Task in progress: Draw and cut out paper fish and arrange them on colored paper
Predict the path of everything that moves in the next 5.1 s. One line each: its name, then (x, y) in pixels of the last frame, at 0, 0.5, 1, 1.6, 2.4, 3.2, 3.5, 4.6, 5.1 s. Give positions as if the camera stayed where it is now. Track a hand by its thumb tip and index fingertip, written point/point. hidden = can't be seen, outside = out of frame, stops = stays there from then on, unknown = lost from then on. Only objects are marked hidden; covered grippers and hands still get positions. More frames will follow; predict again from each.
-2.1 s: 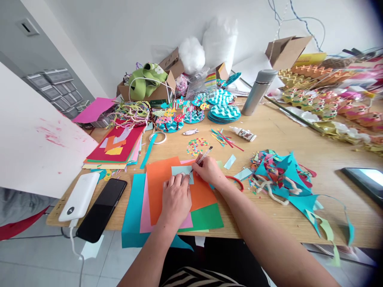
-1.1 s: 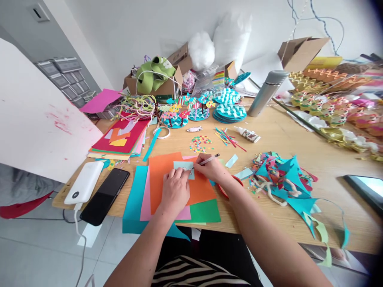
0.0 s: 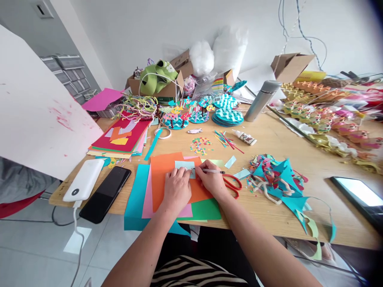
pen with black tip: (211, 171) (211, 171) (211, 171) (211, 170) (214, 170) (208, 171) (202, 174) stops
left hand: (187, 180)/(191, 172) (187, 180)/(192, 172) (186, 180)/(191, 172) (187, 179)/(192, 172) (185, 180)/(192, 171) (175, 174)/(189, 173) (172, 175)/(188, 168) (182, 170)/(190, 169) (182, 171)/(189, 169)
right hand: (196, 167)/(200, 171) (196, 167)/(200, 172) (196, 169)/(200, 173) (196, 169)/(200, 172) (198, 170)/(202, 172) (193, 172)/(193, 173) (189, 175)/(191, 177) (190, 176)/(190, 178) (193, 176)/(194, 178)

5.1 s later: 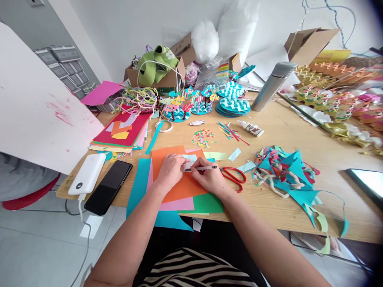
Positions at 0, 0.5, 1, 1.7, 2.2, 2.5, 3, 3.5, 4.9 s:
pen with black tip: (203, 168) (206, 165) (207, 165) (208, 164) (208, 162) (209, 161) (210, 160) (211, 159) (211, 162)

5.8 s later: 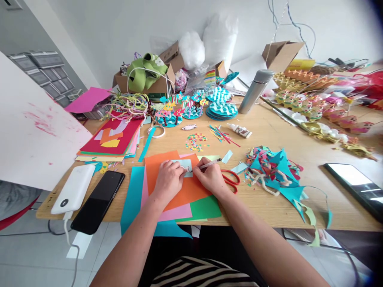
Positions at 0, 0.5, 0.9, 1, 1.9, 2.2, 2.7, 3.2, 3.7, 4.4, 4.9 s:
pen with black tip: (208, 164) (208, 164) (208, 164) (208, 164) (207, 164) (208, 164) (205, 172) (199, 176) (196, 171) (181, 151) (179, 153)
light blue paper square: (186, 166) (186, 166) (186, 166) (186, 166) (186, 165) (185, 165) (184, 166) (182, 165) (179, 166) (178, 167) (174, 168)
white paper fish template: (187, 171) (187, 171) (187, 171) (187, 171) (187, 171) (187, 171) (187, 170) (188, 170) (186, 170) (182, 171) (178, 171)
right hand: (195, 168)/(198, 171) (196, 168)/(199, 171) (196, 168)/(200, 170) (196, 168)/(200, 170) (194, 167)/(197, 170) (196, 168)/(199, 170) (193, 163)/(188, 165) (192, 164)/(189, 167) (192, 166)/(186, 163) (171, 153)/(177, 159) (172, 157)/(176, 162)

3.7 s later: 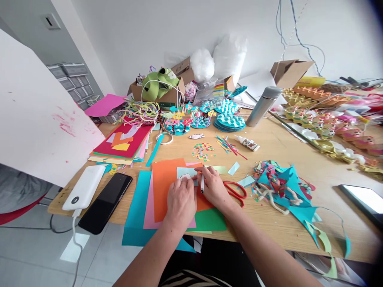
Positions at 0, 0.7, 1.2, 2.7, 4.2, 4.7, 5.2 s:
pen with black tip: (203, 180) (189, 159) (187, 161) (185, 161) (187, 158) (182, 164) (182, 164)
white paper fish template: (193, 179) (188, 179) (184, 179) (183, 179) (185, 179) hidden hidden
left hand: (192, 188)/(191, 183) (194, 190)/(189, 182) (193, 192)/(190, 184) (194, 193)/(191, 185) (199, 196)/(191, 183) (199, 196)/(190, 191) (199, 197)/(190, 192)
right hand: (199, 175)/(193, 172) (179, 160)/(184, 167) (179, 164)/(183, 170) (177, 167)/(180, 172) (177, 165)/(180, 168) (176, 165)/(179, 174) (177, 166)/(180, 174)

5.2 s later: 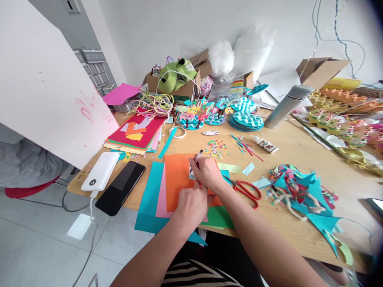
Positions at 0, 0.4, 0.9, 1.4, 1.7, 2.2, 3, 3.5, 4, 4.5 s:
pen with black tip: (197, 159) (197, 159) (197, 159) (198, 159) (198, 159) (205, 158) (215, 174) (216, 175) (239, 170) (239, 169)
light blue paper square: (192, 171) (192, 170) (191, 171) (192, 171) (191, 171) (193, 170) (210, 176) (221, 184) (216, 182) (212, 176)
white paper fish template: hidden hidden hidden hidden hidden (198, 175) (205, 176) (206, 175) (219, 155) (220, 154)
left hand: (212, 192)/(202, 187) (212, 192)/(202, 187) (211, 193)/(203, 186) (212, 193)/(203, 184) (213, 193)/(202, 186) (215, 193)/(203, 186) (209, 188)/(202, 179) (207, 181)/(205, 184) (190, 168)/(194, 159) (196, 164)/(193, 161)
right hand: (191, 160)/(193, 168) (191, 160)/(193, 169) (191, 162)/(193, 169) (192, 162)/(195, 171) (193, 163)/(195, 170) (197, 156)/(198, 165) (209, 176)/(205, 170) (210, 175)/(206, 172) (228, 166)/(227, 161) (229, 165)/(227, 161)

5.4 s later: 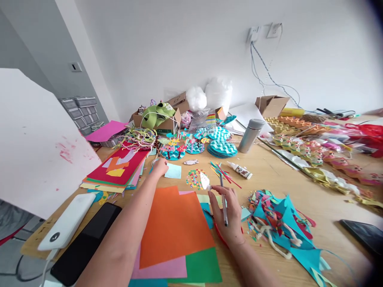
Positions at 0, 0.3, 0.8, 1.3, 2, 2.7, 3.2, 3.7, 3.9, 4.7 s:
pen with black tip: (223, 201) (228, 199) (231, 197) (233, 184) (205, 159) (236, 173) (229, 176) (226, 177) (207, 160) (187, 169)
light blue paper square: (176, 181) (175, 172) stops
white paper fish template: (205, 181) (208, 178) (213, 176) (212, 165) (195, 163) stops
pink patterned paper fish: (191, 162) (191, 162) (194, 161) (195, 161) (183, 163) (216, 189) (210, 181) (178, 165) (177, 165) (173, 166)
right hand: (211, 195)/(212, 190) (215, 192)/(216, 187) (219, 190)/(219, 186) (218, 175)/(220, 173) (201, 163)/(199, 159) (226, 166)/(225, 166) (218, 171)/(218, 170) (217, 169)/(214, 168) (203, 170)/(199, 167) (182, 174)/(179, 172)

